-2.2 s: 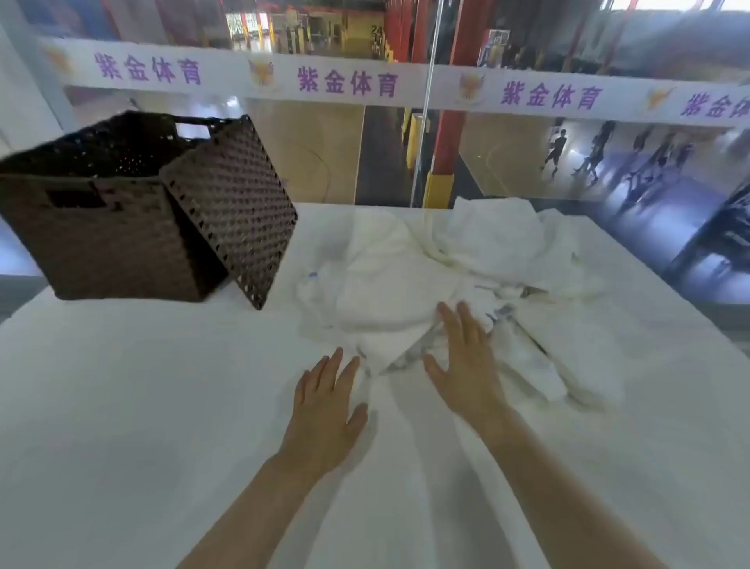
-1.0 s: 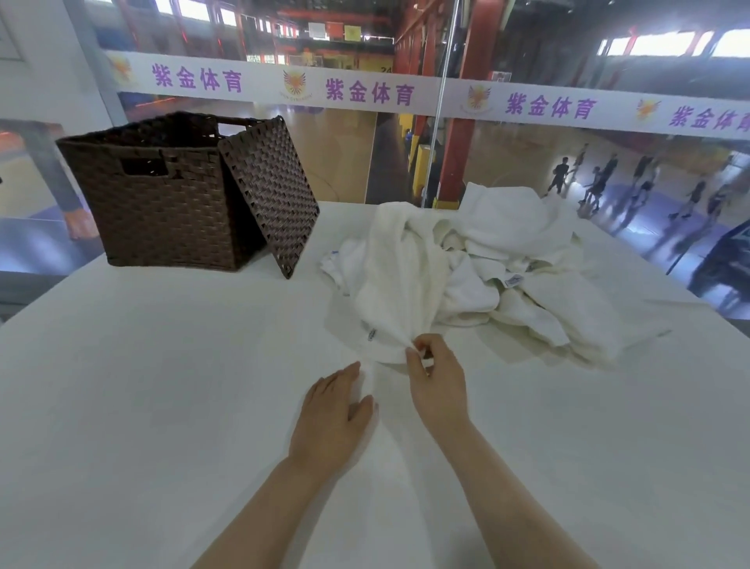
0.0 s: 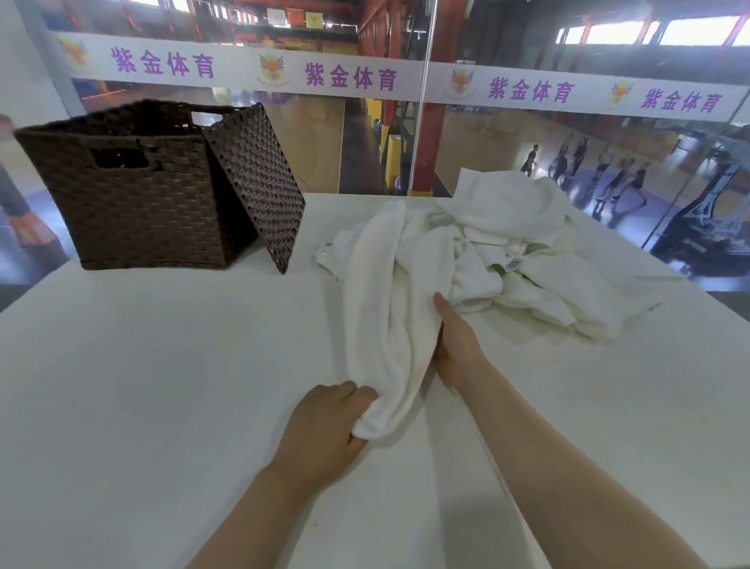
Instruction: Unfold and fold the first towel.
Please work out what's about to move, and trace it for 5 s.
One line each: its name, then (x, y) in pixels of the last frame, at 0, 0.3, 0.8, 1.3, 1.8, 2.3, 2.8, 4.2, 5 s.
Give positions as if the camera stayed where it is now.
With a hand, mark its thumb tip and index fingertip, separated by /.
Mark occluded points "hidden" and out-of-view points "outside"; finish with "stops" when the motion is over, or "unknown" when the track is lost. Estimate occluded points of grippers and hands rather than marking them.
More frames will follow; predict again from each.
cream towel: (394, 317) (383, 321) (353, 366) (356, 368) (350, 373) (317, 365) (312, 406) (305, 394) (264, 311)
left hand: (371, 424)/(375, 410) (330, 422)/(339, 395) (229, 392)/(216, 364) (217, 370)/(232, 360) (236, 382)/(247, 361) (205, 294)/(209, 301) (293, 338)/(298, 343) (284, 320)/(282, 315) (128, 178)/(123, 177)
right hand: (429, 297)/(417, 300) (426, 335)/(423, 343) (361, 424)/(379, 446) (438, 334)/(461, 333) (441, 343)/(440, 339) (411, 311)/(418, 263) (311, 355)/(300, 351) (298, 468)/(297, 460) (403, 296)/(407, 306)

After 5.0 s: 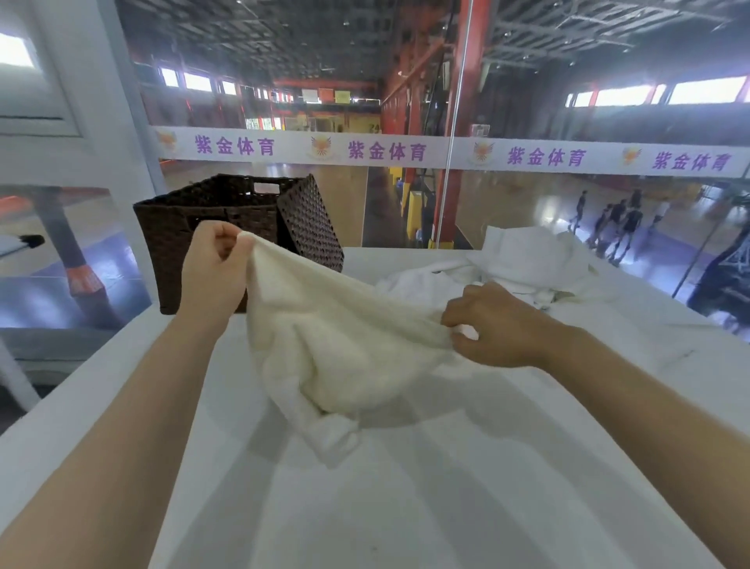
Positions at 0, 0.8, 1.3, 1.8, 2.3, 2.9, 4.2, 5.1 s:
cream towel: (334, 340) (354, 285) (360, 273) (334, 272) (312, 300) (312, 207) (321, 451) (318, 430)
left hand: (244, 234)/(240, 233) (230, 127)/(230, 117) (212, 122)/(211, 107) (190, 122)/(191, 110) (176, 130)/(178, 116) (158, 96)/(163, 92) (252, 356)/(238, 347) (265, 319)/(264, 323)
right hand: (454, 330)/(456, 339) (472, 163)/(459, 177) (473, 121)/(458, 131) (445, 164)/(442, 159) (436, 210)/(428, 204) (436, 104)/(429, 82) (399, 347)/(415, 347) (400, 334)/(406, 339)

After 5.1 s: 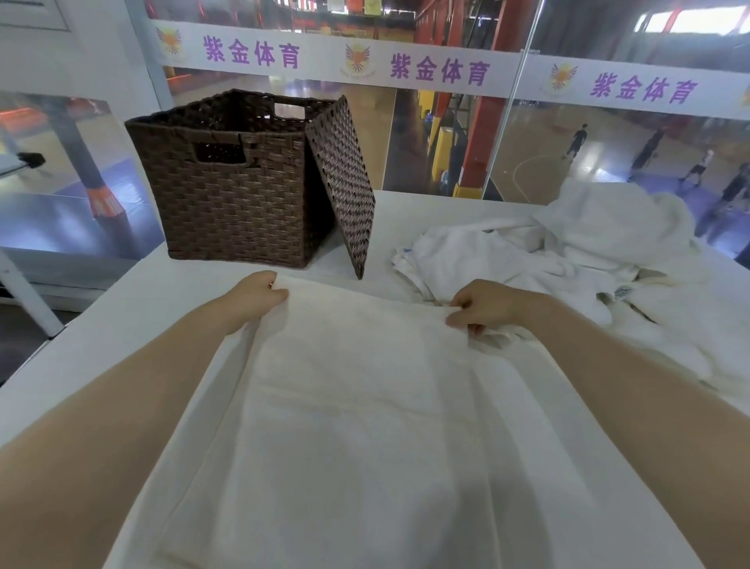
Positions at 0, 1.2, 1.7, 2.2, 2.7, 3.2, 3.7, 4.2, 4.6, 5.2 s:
cream towel: (346, 422) (369, 450) (370, 488) (377, 497) (372, 467) (379, 461) (380, 462) (298, 477) (285, 467) (284, 453)
left hand: (287, 287)/(286, 291) (227, 409)/(247, 402) (216, 495)/(235, 485) (291, 459)/(269, 473) (390, 459)/(365, 385) (402, 437)/(371, 371) (276, 392)/(268, 365) (231, 383)/(265, 362) (248, 390)/(232, 350) (288, 409)/(281, 360)
right hand: (448, 319)/(455, 325) (488, 412)/(482, 404) (500, 504)/(493, 494) (489, 452)/(485, 448) (460, 399)/(468, 360) (477, 394)/(490, 390) (462, 368)/(475, 378) (264, 376)/(271, 370) (321, 380)/(299, 365) (322, 443)/(327, 388)

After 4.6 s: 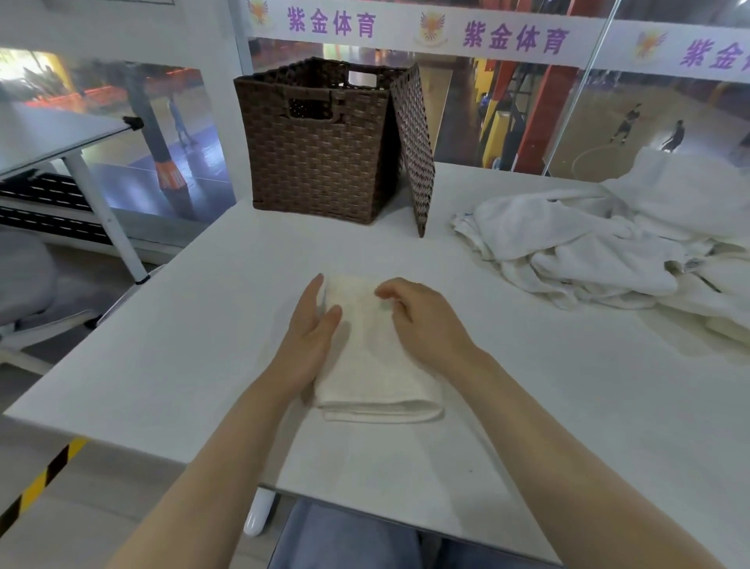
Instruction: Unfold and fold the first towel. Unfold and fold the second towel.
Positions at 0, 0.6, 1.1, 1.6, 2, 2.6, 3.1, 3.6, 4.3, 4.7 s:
cream towel: (375, 352) (371, 348) (328, 301) (257, 256) (253, 251) (252, 257) stops
white towel: (537, 226) (537, 226) (537, 226) (537, 226) (537, 226) (537, 226) (527, 226) (556, 232) (464, 360) (436, 364)
left hand: (337, 304)/(322, 273) (364, 328)/(357, 291) (364, 332)/(353, 292) (301, 281)/(282, 248) (288, 282)/(280, 242) (461, 346)/(456, 316) (462, 347)/(469, 326) (467, 301)/(462, 295) (435, 326)/(413, 301) (381, 324)/(375, 273)
right hand: (396, 303)/(377, 291) (395, 354)/(398, 315) (382, 304)/(383, 277) (380, 297)/(383, 273) (378, 296)/(380, 274) (525, 281)/(521, 259) (579, 224)/(577, 219) (609, 175)/(582, 160) (567, 354)/(576, 324) (529, 388)/(519, 376)

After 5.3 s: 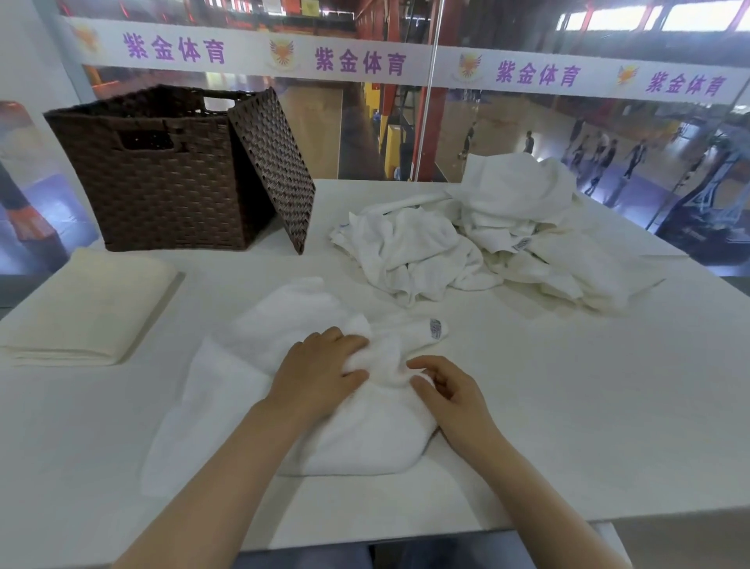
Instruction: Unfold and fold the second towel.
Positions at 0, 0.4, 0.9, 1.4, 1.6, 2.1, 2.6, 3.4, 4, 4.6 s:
white towel: (311, 393) (294, 416) (295, 435) (340, 410) (348, 390) (355, 391) (354, 403) (359, 412) stops
left hand: (368, 364)/(365, 332) (343, 395)/(338, 395) (349, 350)/(311, 333) (304, 327)/(296, 327) (279, 324)/(270, 328) (277, 317)/(274, 300) (312, 324)/(308, 296) (383, 315)/(388, 313) (387, 318)/(391, 320) (391, 329)/(402, 311)
right hand: (415, 378)/(409, 367) (386, 387)/(389, 353) (389, 382)/(393, 379) (447, 359)/(447, 349) (503, 349)/(503, 349) (487, 316)/(484, 296) (454, 338)/(459, 298) (398, 319)/(398, 304) (399, 327)/(399, 318) (396, 323)/(398, 318)

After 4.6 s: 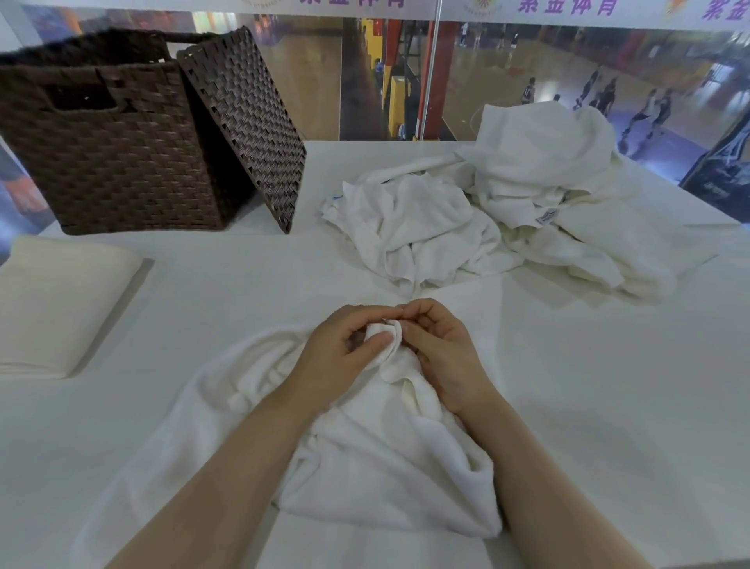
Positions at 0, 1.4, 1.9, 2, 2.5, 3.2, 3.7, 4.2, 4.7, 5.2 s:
white towel: (352, 434) (297, 356) (306, 342) (307, 341) (303, 336) (315, 332) (328, 269) (318, 203) (299, 164) (250, 205)
left hand: (390, 333)/(403, 311) (252, 106)/(253, 108) (233, 135)/(236, 140) (247, 144)/(249, 146) (223, 134)/(225, 137) (161, 155)/(172, 152) (46, 2)/(79, 25) outside outside outside
right hand: (396, 325)/(399, 318) (363, 368)/(378, 329) (460, 305)/(438, 268) (442, 295)/(428, 277) (411, 316)/(400, 302) (435, 291)/(419, 289) (534, 90)/(561, 111) outside outside outside

